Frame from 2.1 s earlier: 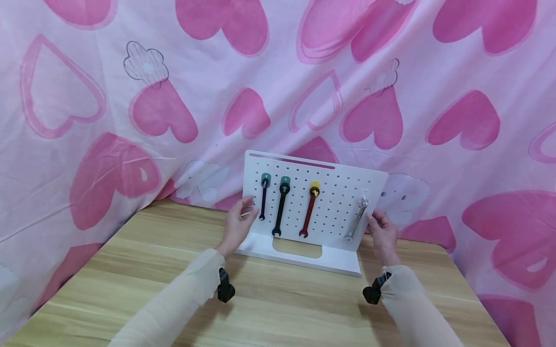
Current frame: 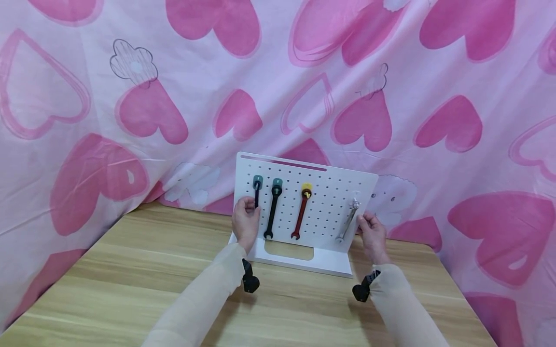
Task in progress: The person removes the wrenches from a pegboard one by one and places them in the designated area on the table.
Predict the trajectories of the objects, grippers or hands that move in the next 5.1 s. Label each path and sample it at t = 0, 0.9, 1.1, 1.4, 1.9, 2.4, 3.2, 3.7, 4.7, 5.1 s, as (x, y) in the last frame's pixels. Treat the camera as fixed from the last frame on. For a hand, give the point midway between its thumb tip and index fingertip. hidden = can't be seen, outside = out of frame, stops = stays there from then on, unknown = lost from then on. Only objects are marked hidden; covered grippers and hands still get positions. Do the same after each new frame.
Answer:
small purple wrench: (256, 200) (256, 202) (257, 202) (256, 205) (256, 208) (256, 211) stops
left hand: (256, 204) (258, 205) (258, 206) (258, 207) (256, 211) (256, 214) stops

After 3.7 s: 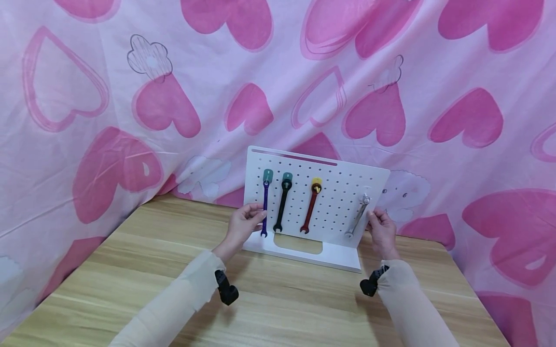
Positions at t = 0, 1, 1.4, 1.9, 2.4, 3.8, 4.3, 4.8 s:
small purple wrench: (265, 209) (265, 209) (265, 208) (265, 207) (265, 207) (235, 213) (227, 223) (223, 231)
left hand: (265, 210) (265, 210) (265, 209) (265, 207) (266, 205) (234, 215) (225, 224) (222, 231)

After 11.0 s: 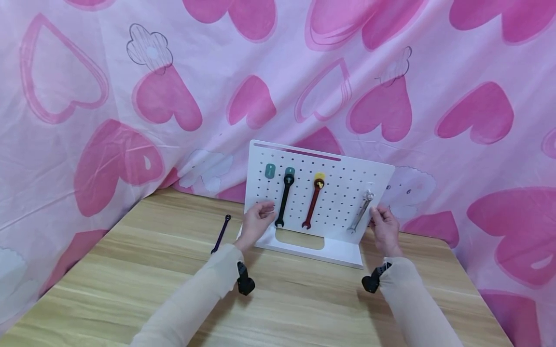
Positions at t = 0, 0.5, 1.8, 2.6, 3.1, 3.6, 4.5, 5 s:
left hand: (276, 209) (280, 207) (283, 208) (284, 208) (286, 210) (287, 210) (284, 212) (283, 214)

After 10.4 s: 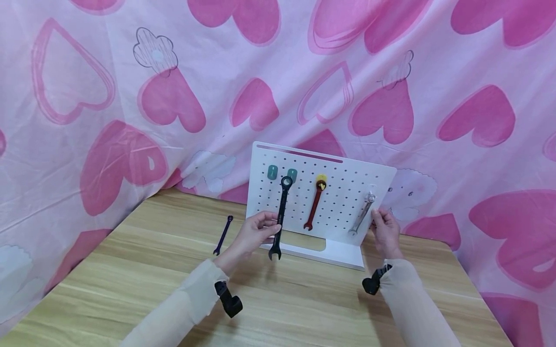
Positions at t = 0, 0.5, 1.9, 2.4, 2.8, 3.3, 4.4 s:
large black wrench: (281, 218) (271, 220) (233, 225) (221, 228) (216, 230) (212, 234) (208, 238)
left hand: (280, 224) (270, 226) (231, 229) (220, 232) (215, 233) (210, 236) (205, 239)

